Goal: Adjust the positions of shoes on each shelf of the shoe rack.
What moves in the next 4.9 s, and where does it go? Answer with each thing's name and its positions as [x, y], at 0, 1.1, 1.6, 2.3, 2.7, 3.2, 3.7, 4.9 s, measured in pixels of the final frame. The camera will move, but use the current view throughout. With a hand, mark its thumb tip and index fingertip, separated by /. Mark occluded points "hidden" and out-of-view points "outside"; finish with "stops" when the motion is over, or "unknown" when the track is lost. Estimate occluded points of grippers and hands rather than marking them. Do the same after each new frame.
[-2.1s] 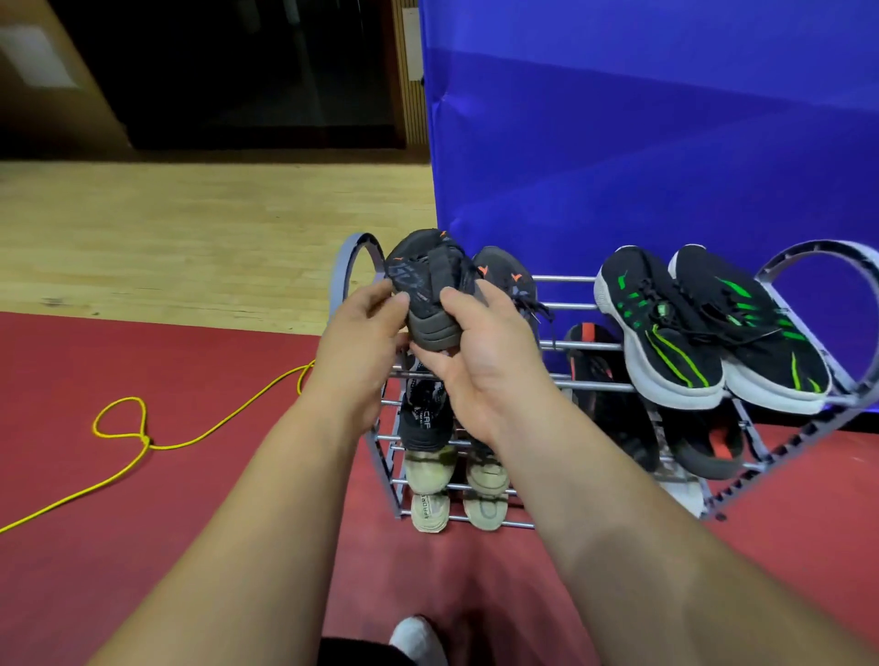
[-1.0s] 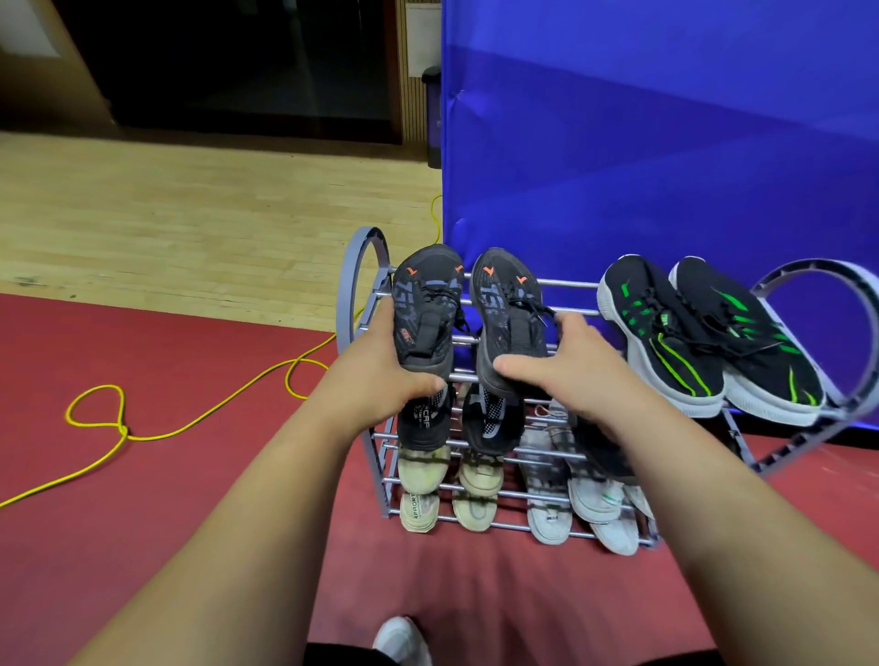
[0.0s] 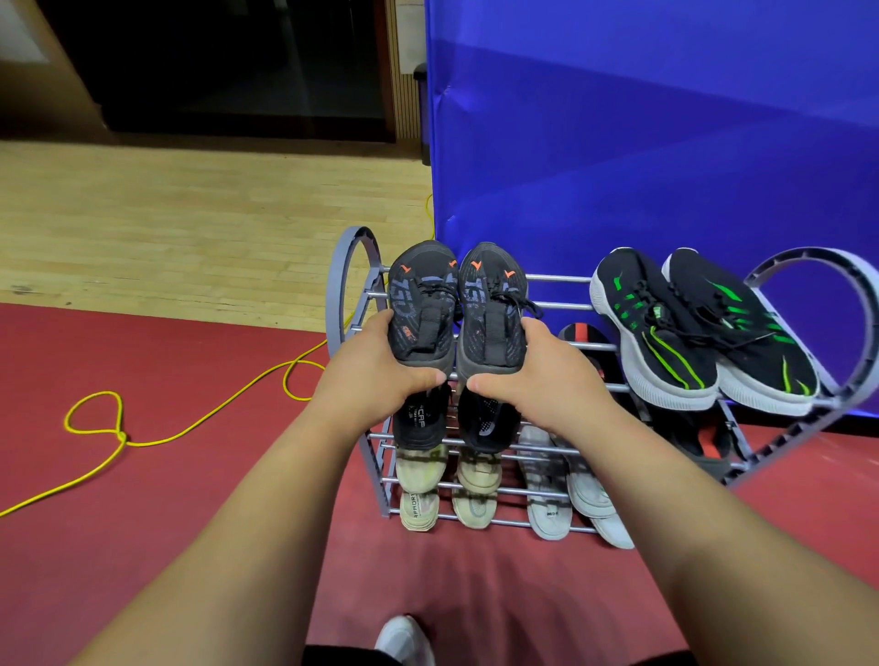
black sneaker with red heel stripe: [591, 346] [591, 346] [591, 346] [622, 427] [619, 427] [575, 410] [545, 486] [762, 448]
black sneaker with red heel stripe: [696, 437] [696, 437] [696, 437] [698, 436] [701, 436] [723, 436] [723, 436] [716, 452]
left hand: [441, 376]/[415, 320] [455, 337]/[451, 316] [633, 496]/[619, 506] [626, 452]/[623, 455] [617, 466]/[616, 463] [543, 458]/[562, 434] [445, 514]/[492, 479] [696, 466]/[681, 473]
right hand: [468, 377]/[498, 338] [548, 403]/[552, 393] [849, 515]/[850, 518] [709, 448]/[699, 468] [711, 455]/[703, 461] [699, 468]/[701, 473] [639, 437]/[626, 456] [785, 456]/[758, 457]

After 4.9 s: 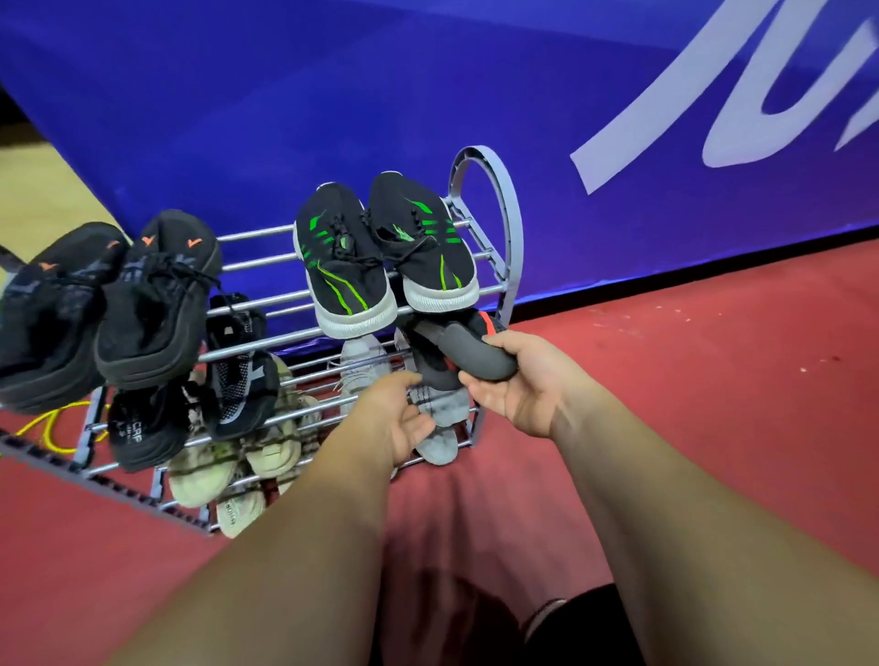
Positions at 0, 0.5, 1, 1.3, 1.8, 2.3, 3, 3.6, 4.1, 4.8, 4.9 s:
black sneaker with red heel stripe: [460, 343] [463, 335] [444, 336] [439, 351] stops
black sneaker with red heel stripe: [431, 360] [425, 353] [380, 362] [377, 365] [383, 362] [386, 360] [378, 352] stops
black sneaker with white lettering: [148, 423] [148, 423] [148, 423] [148, 423] [148, 423] [148, 423] [148, 423] [148, 423] [142, 422] [211, 404] [219, 403]
black sneaker with white lettering: [239, 371] [239, 371] [239, 371] [239, 371] [239, 371] [239, 371] [239, 371] [239, 371] [239, 397] [292, 327] [287, 327]
left hand: [426, 378]/[425, 387] [445, 377]/[452, 376] [385, 385]/[393, 383] [376, 388]/[365, 373] [380, 389]/[370, 363] [384, 388]/[361, 366] [342, 387]/[350, 390] [161, 444]/[171, 453] [143, 433]/[151, 443] [221, 423]/[227, 420] [224, 419]/[231, 419]
right hand: [476, 344]/[468, 351] [469, 331]/[459, 337] [432, 341]/[443, 339] [437, 366]/[447, 367] [436, 368]/[465, 359] [437, 362]/[468, 350] [469, 360]/[473, 355] [249, 420]/[254, 445] [238, 426]/[237, 444] [315, 367]/[311, 369] [311, 366]/[310, 367]

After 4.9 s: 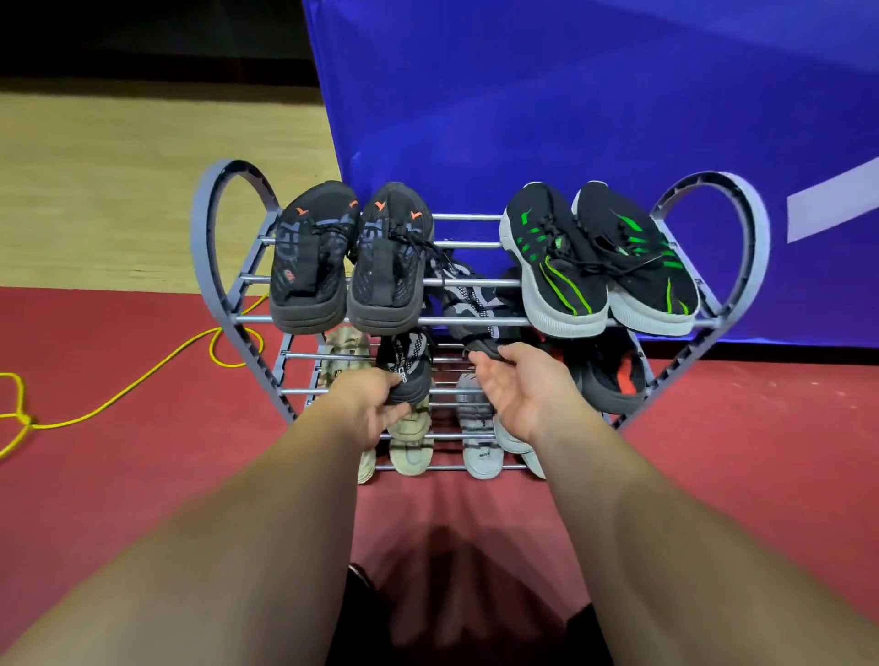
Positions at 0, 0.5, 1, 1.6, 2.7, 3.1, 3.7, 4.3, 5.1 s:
black sneaker with white lettering: [405, 364] [391, 399] [391, 399] [397, 367] [401, 367] [401, 368] [399, 365] [399, 364] [406, 344]
black sneaker with white lettering: [472, 310] [376, 363] [372, 395] [318, 390] [338, 376] [342, 371] [343, 366] stops
left hand: [401, 380]/[404, 381] [274, 336]/[311, 361] [319, 415]/[328, 426] [309, 408]/[316, 414] [326, 403]/[337, 405] [329, 384]/[320, 377] [329, 379]/[320, 361] [330, 382]/[342, 382] [526, 454]/[515, 452]
right hand: [494, 353]/[487, 353] [457, 362]/[455, 375] [453, 332]/[450, 347] [407, 367]/[413, 427] [405, 379]/[399, 403] [406, 379]/[419, 391] [410, 372]/[415, 358] [413, 372]/[418, 368] [634, 470]/[635, 470]

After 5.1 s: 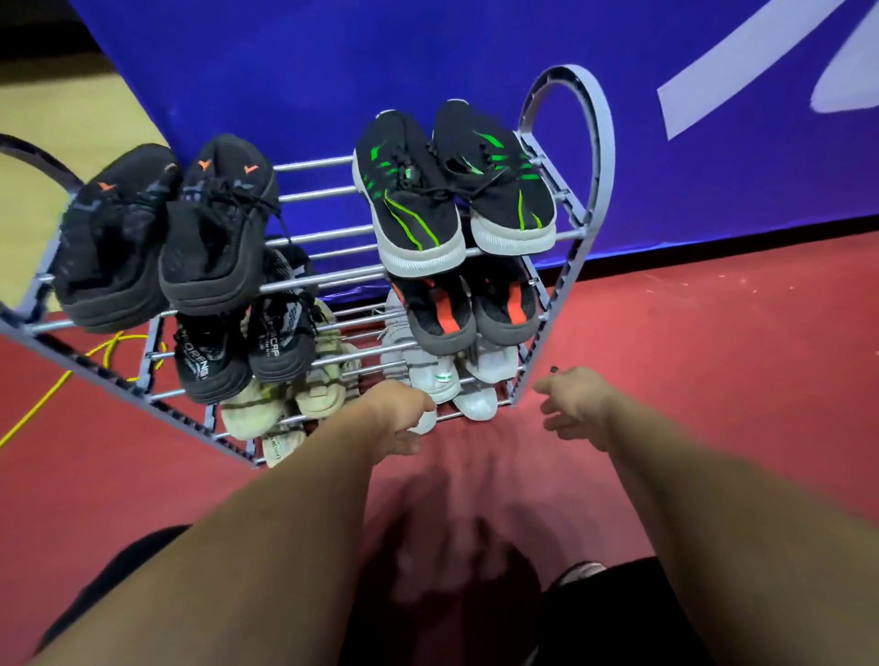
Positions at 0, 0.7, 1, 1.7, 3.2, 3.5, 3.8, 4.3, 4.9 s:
white sneaker with green heel mark: [490, 360] [491, 364] [492, 363] [529, 364] [514, 443] [507, 405] [498, 377] [490, 366] [488, 364]
left hand: [431, 404]/[424, 404] [436, 389]/[436, 388] [434, 393]/[427, 388] [442, 389]/[439, 395] [499, 457]/[504, 471] [500, 430]/[511, 436] [483, 373]/[484, 376] [432, 383]/[425, 389] [433, 386]/[425, 375]
right hand: [539, 396]/[541, 396] [501, 366]/[499, 375] [502, 377]/[498, 379] [557, 376]/[543, 378] [534, 442]/[553, 468] [520, 436]/[539, 464] [513, 397]/[505, 405] [498, 369]/[495, 373] [496, 366]/[502, 362]

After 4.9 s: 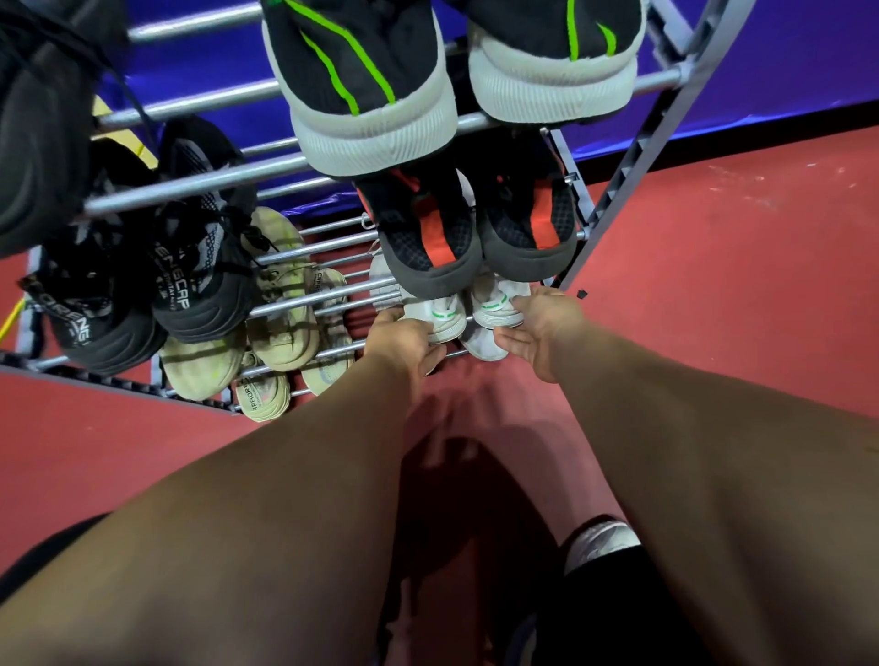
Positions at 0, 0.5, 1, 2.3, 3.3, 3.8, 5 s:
white sneaker with green heel mark: [437, 313] [437, 310] [425, 264] stops
beige sneaker with yellow-green accents: [202, 363] [202, 363] [202, 363] [202, 363] [78, 471] [197, 501] [181, 378]
left hand: [428, 329]/[418, 314] [433, 323]/[431, 320] [298, 364]/[303, 370] [166, 412]/[175, 412] [22, 548]/[65, 498] [45, 572]/[93, 537] [193, 419]/[189, 401]
right hand: [511, 302]/[519, 294] [511, 315]/[507, 312] [422, 373]/[436, 380] [291, 375]/[301, 387] [264, 426]/[273, 448] [277, 407]/[280, 434] [188, 410]/[200, 377]

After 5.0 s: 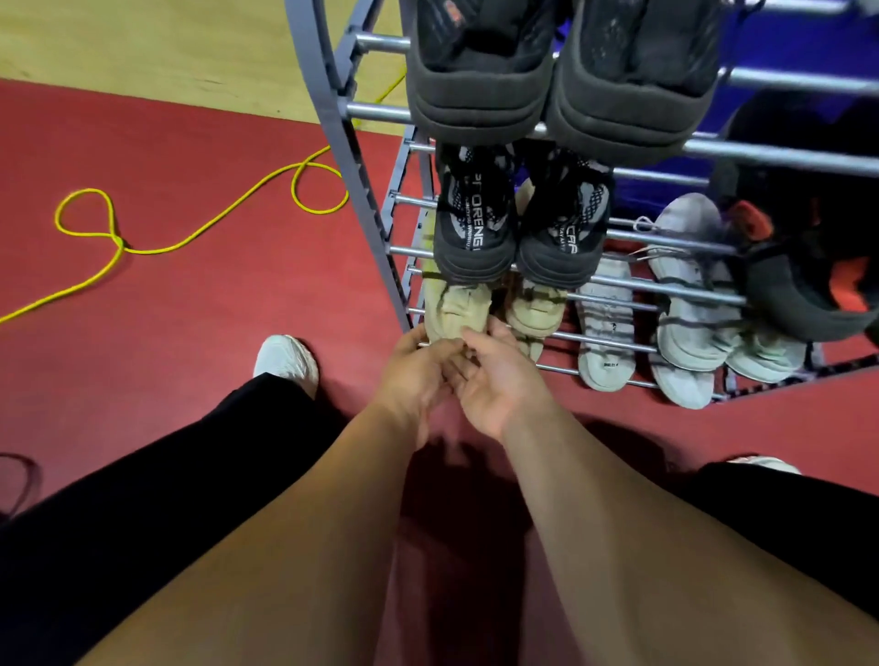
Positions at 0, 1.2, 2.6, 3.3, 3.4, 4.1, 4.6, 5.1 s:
cream sneaker with grey and pink pattern: [526, 349] [526, 349] [526, 349] [526, 349] [522, 351] [530, 359] [571, 466] [570, 516]
left hand: [463, 346]/[454, 328] [451, 318]/[441, 302] [433, 402]/[444, 405] [449, 353]/[453, 354] [452, 354]/[455, 354] [454, 348]/[457, 354] [475, 384]/[466, 390] [489, 492]/[486, 492]
right hand: [457, 336]/[464, 310] [531, 329]/[555, 307] [599, 424]/[583, 424] [529, 361]/[519, 356] [538, 363]/[530, 356] [538, 390]/[532, 380] [627, 483]/[600, 473] [655, 428]/[633, 424]

